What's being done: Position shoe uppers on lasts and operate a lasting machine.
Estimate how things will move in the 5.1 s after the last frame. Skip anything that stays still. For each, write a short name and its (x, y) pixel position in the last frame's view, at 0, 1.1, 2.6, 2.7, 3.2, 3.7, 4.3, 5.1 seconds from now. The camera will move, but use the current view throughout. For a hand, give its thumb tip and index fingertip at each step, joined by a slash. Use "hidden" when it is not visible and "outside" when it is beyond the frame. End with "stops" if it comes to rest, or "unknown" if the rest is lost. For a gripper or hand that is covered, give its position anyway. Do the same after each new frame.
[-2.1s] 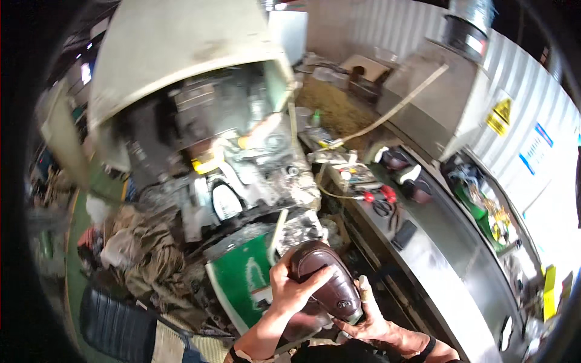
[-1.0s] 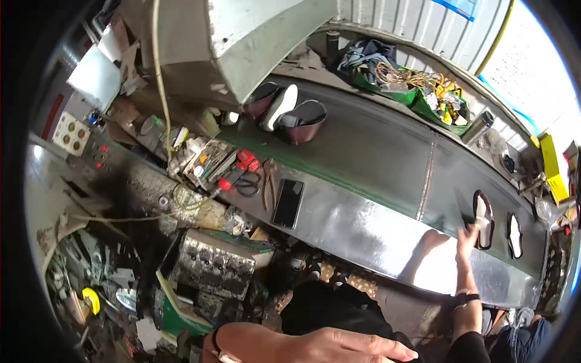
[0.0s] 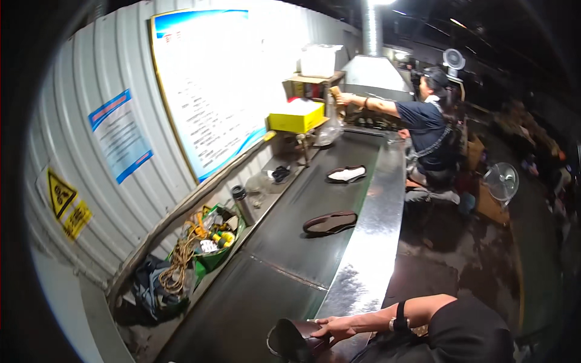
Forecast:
brown leather loafer upper: (298, 341) (350, 319) outside outside hidden hidden hidden hidden
green shoe last with white insole: hidden (340, 342) (400, 361) outside hidden hidden hidden hidden
left hand: outside (304, 349)/(321, 334) outside outside unknown
right hand: (312, 333)/(315, 324) (378, 309)/(364, 299) (366, 359)/(349, 347) outside/(347, 356) unknown

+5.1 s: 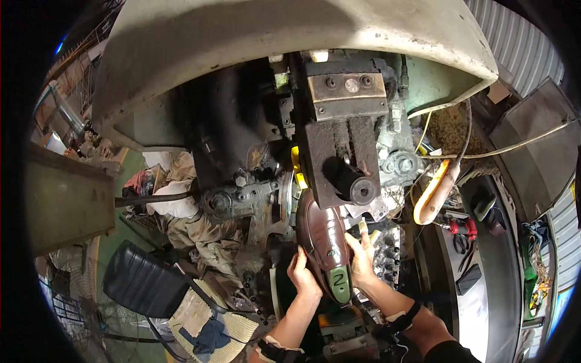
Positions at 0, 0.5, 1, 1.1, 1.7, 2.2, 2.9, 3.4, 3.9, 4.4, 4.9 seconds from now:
left hand: (299, 247)/(308, 245) (279, 258)/(286, 256) (258, 300)/(265, 300) (253, 301)/(260, 301) (250, 301)/(248, 295) (289, 265)/(288, 253) (461, 340)/(470, 332) (457, 347)/(466, 339) (371, 273)/(374, 260) (396, 281)/(394, 263) (376, 301)/(365, 282)
right hand: (348, 235)/(363, 221) (358, 239)/(360, 230) (414, 254)/(415, 250) (408, 248)/(415, 244) (411, 259)/(421, 249) outside (449, 355)/(461, 344) (452, 342)/(449, 332) (455, 354)/(457, 347) (452, 346)/(456, 338) (445, 347)/(450, 338)

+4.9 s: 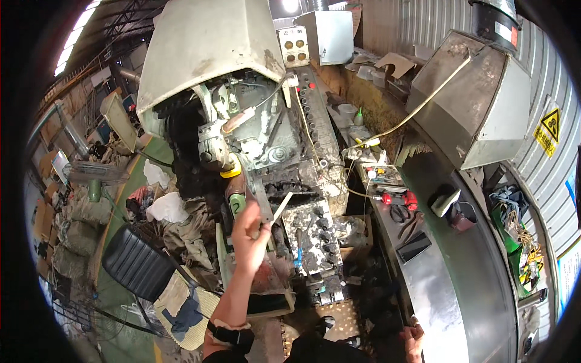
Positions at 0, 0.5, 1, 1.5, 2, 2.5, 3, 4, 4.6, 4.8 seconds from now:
brown leather loafer upper: (236, 191) (237, 190) (283, 215) (398, 330) (504, 338) (500, 352) stops
green shoe last with white insole: (237, 205) (237, 204) (282, 229) (397, 332) (506, 337) (507, 345) stops
brown leather loafer upper: (461, 215) (461, 215) (461, 215) (461, 215) (461, 215) (461, 215) (462, 227) (454, 352) (455, 358) (457, 349)
green shoe last with white insole: (445, 201) (445, 201) (445, 201) (445, 201) (445, 201) (445, 201) (445, 201) (451, 244) (457, 324) (470, 330)
left hand: (264, 225)/(251, 204) (253, 217)/(222, 192) (278, 229)/(279, 223) (369, 308)/(379, 316) (443, 328)/(458, 300) (451, 314)/(468, 290) (453, 244)/(466, 227) (444, 250)/(455, 245) (456, 354)/(456, 354) (482, 340)/(478, 348)
right hand: (405, 329)/(413, 320) (403, 339)/(411, 330) (399, 319)/(411, 304) (438, 327)/(439, 318) (499, 344)/(509, 350) (408, 330)/(423, 314) (440, 329)/(453, 327) (457, 353)/outside (457, 362)/outside (455, 356)/(469, 358)

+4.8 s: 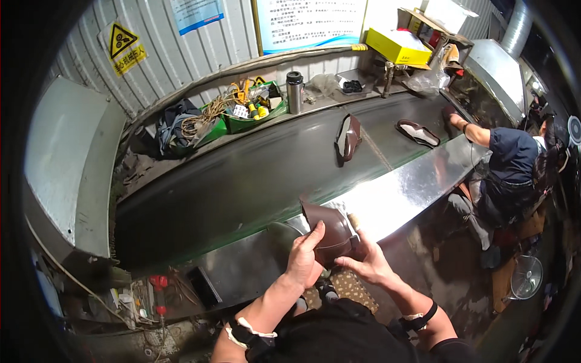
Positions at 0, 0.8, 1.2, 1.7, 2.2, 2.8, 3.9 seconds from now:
brown leather loafer upper: (329, 231) (303, 255) (294, 241) (315, 260) (278, 310) outside outside
green shoe last with white insole: (301, 232) (303, 253) (316, 263) (338, 279) (322, 317) outside outside
left hand: (320, 225)/(332, 223) (272, 230)/(282, 233) (273, 218)/(270, 220) (297, 237)/(285, 240) (244, 289)/(237, 292) unknown
right hand: (336, 264)/(345, 227) (334, 292)/(330, 282) (317, 280)/(324, 256) (339, 293)/(339, 264) (287, 291)/(283, 276) outside outside

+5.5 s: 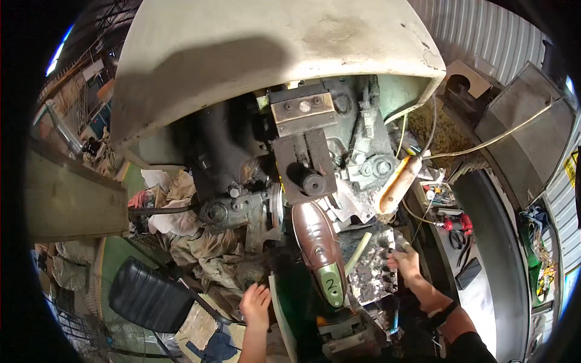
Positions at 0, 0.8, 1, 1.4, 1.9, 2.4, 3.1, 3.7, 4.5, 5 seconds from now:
brown leather loafer upper: (316, 240) (316, 240) (316, 240) (316, 240) (317, 231) (318, 231) (318, 239) (295, 231) hidden hidden
green shoe last with white insole: (330, 284) (330, 284) (330, 284) (330, 284) (331, 278) (333, 279) (337, 282) (309, 257) hidden hidden
left hand: (250, 287)/(256, 284) (234, 323)/(239, 322) (245, 318)/(250, 317) (238, 320)/(244, 318) (297, 250)/(309, 240) (296, 241)/(315, 234) (312, 268)/(285, 244) (301, 242)/(272, 223) unknown
right hand: (392, 251)/(399, 240) (397, 280)/(402, 277) (385, 286)/(392, 281) (410, 264)/(428, 252) (343, 237)/(324, 238) (346, 243)/(329, 238) (429, 340)/(437, 328) outside (461, 356)/(461, 352) (462, 349)/(468, 343)

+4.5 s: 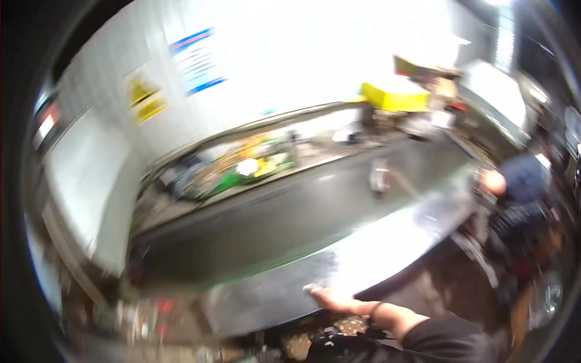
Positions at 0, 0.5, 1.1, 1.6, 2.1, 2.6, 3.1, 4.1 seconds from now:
brown leather loafer upper: hidden hidden hidden hidden hidden outside (236, 335) (292, 354)
right hand: (318, 298)/(315, 294) (310, 297)/(303, 289) (323, 300)/(321, 293) (316, 286)/(311, 275) (313, 284)/(308, 273) (308, 302)/(306, 286) (248, 340)/(247, 312) (316, 347)/(297, 317)

